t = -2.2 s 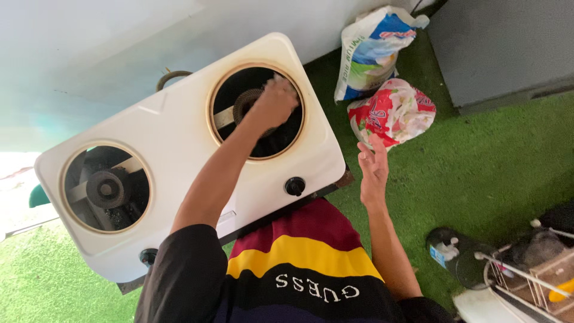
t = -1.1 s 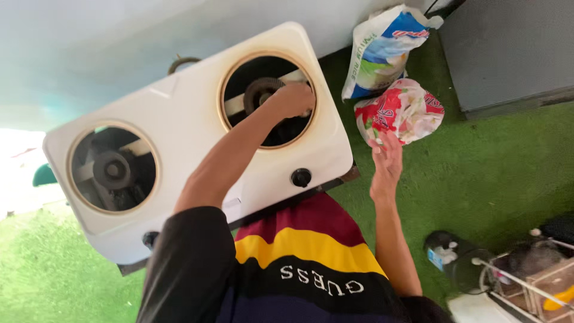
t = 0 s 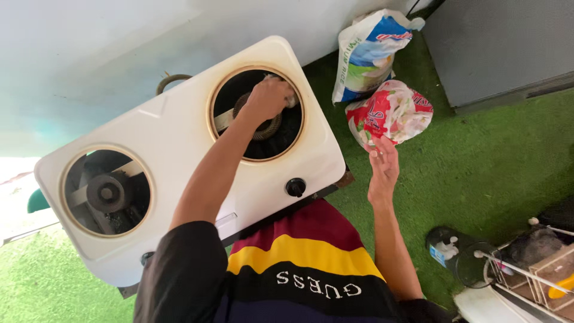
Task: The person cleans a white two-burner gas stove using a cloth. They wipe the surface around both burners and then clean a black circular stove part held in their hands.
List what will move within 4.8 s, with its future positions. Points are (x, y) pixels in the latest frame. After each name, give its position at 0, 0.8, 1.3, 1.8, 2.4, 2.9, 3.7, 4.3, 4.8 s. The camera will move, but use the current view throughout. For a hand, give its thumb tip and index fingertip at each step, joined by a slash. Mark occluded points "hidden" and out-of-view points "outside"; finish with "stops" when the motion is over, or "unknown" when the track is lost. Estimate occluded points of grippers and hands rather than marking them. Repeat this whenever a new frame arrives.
crumpled gray-beige cloth: (287, 95) (295, 92) (271, 80) (227, 86) (232, 104) (357, 91) (236, 105) (230, 117) (233, 114)
left hand: (284, 100)/(290, 94) (289, 89)/(289, 90) (261, 82)/(260, 82) (220, 89)/(223, 75) (226, 95)/(221, 87) (344, 85)/(342, 72) (240, 116)/(232, 97) (227, 105)/(237, 82) (232, 104)/(236, 92)
right hand: (373, 152)/(382, 138) (370, 153)/(380, 138) (383, 162)/(394, 147) (372, 159)/(382, 144) (365, 152)/(372, 137) (378, 153)/(388, 138) (297, 148)/(299, 123) (308, 145)/(315, 124) (319, 145)/(327, 125)

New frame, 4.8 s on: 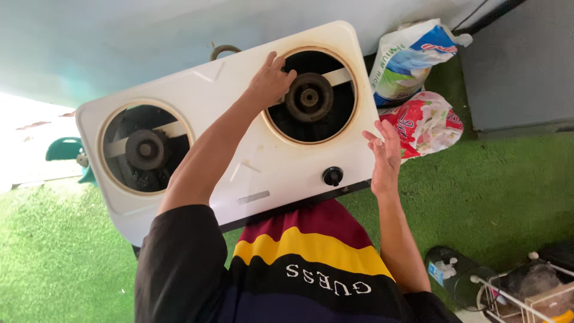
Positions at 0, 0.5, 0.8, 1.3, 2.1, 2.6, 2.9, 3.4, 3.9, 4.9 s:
crumpled gray-beige cloth: (282, 98) (277, 97) (274, 96) hidden hidden hidden (280, 112) (362, 152) (386, 157) (307, 102)
left hand: (282, 87)/(289, 76) (280, 87)/(285, 69) (273, 84)/(283, 63) (273, 93)/(286, 64) (274, 94)/(271, 88) (276, 109)/(273, 103) (276, 112)/(275, 106) (357, 161)/(352, 148) (370, 166)/(368, 151) (288, 126)/(284, 113)
right hand: (377, 140)/(384, 121) (369, 137)/(376, 117) (365, 136)/(373, 117) (372, 136)/(383, 118) (381, 140)/(394, 122) (399, 150)/(411, 131) (403, 150)/(409, 132) (366, 148)/(364, 131) (391, 148)/(398, 137) (307, 113)/(314, 87)

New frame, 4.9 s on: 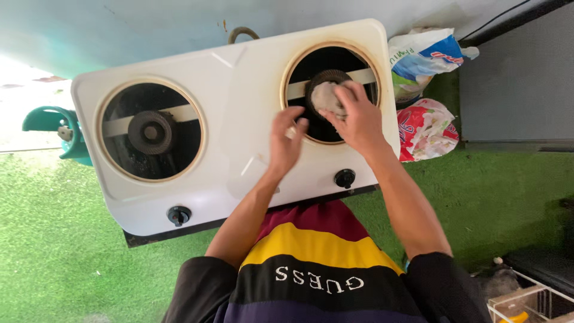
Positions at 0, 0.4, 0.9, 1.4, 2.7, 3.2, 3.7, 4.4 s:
crumpled gray-beige cloth: (327, 99) (290, 82) (304, 70) (303, 74) (363, 52) (372, 133) (304, 122) (252, 74)
left hand: (303, 121)/(300, 107) (235, 103)/(233, 94) (228, 100)/(230, 94) (222, 103)/(224, 97) (245, 119)/(249, 112) (377, 149)/(367, 108) (303, 139)/(299, 104) (245, 98)/(251, 72)
right hand: (325, 111)/(337, 85) (298, 82)/(291, 69) (292, 89)/(296, 81) (290, 99)/(286, 89) (376, 43)/(375, 39) (394, 131)/(386, 124) (393, 131)/(384, 116) (405, 124)/(396, 116)

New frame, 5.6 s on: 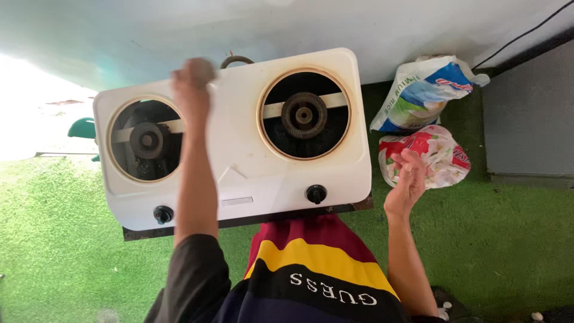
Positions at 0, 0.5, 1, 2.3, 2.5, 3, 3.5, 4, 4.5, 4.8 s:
crumpled gray-beige cloth: (200, 71) (344, 70) (277, 62) (406, 174) (358, 142) (320, 93) (324, 86) (326, 131) (395, 161) (403, 174)
left hand: (203, 84)/(199, 64) (329, 95)/(336, 64) (296, 80)/(290, 58) (399, 186)/(415, 159) (353, 157)/(359, 131) (324, 98)/(313, 74) (324, 99)/(318, 77) (319, 121)/(333, 119) (389, 165)/(401, 155) (395, 184)/(408, 160)
right hand: (409, 165)/(405, 152) (407, 159)/(403, 145) (420, 167)/(416, 153) (439, 194)/(443, 184) (424, 185)/(428, 175) (417, 182)/(423, 169) (421, 180)/(425, 169) (422, 178)/(424, 167) (433, 186)/(437, 175) (426, 184)/(432, 171)

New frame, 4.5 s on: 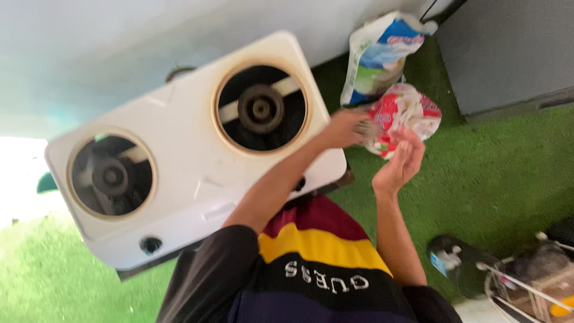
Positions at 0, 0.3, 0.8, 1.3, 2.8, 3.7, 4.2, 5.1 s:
crumpled gray-beige cloth: (366, 131) (376, 142) (350, 150) (332, 103) (360, 41) (316, 141) (220, 95) (310, 162)
left hand: (362, 136)/(370, 123) (371, 153)/(377, 127) (349, 175)/(344, 141) (312, 138)/(306, 118) (288, 138)/(281, 124) (321, 155)/(311, 121) (217, 114)/(207, 83) (309, 189)/(299, 156)
right hand: (406, 145)/(406, 134) (398, 145)/(401, 131) (344, 138)/(345, 123) (328, 118)/(323, 105) (357, 44)/(359, 31) (331, 128)/(315, 120) (335, 127)/(328, 113) (325, 160)/(315, 144)

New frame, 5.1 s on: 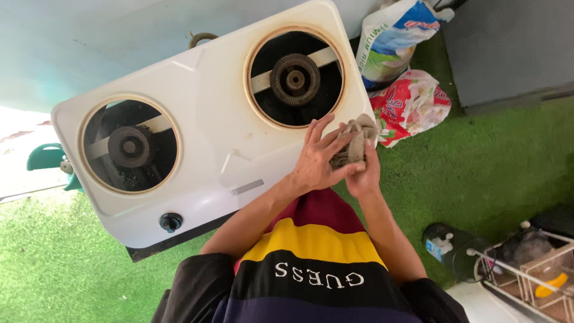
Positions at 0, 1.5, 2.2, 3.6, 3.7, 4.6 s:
crumpled gray-beige cloth: (355, 142) (414, 115) (398, 204) (296, 211) (295, 211) (310, 248)
left hand: (356, 167)/(349, 134) (397, 128)/(405, 115) (400, 215)/(392, 190) (302, 213)/(288, 202) (301, 215)/(288, 204) (316, 252)/(307, 234)
right hand: (369, 141)/(357, 125) (461, 164)/(457, 154) (429, 167)/(423, 164) (336, 151)/(333, 154) (337, 150)/(333, 151) (386, 229)/(385, 225)

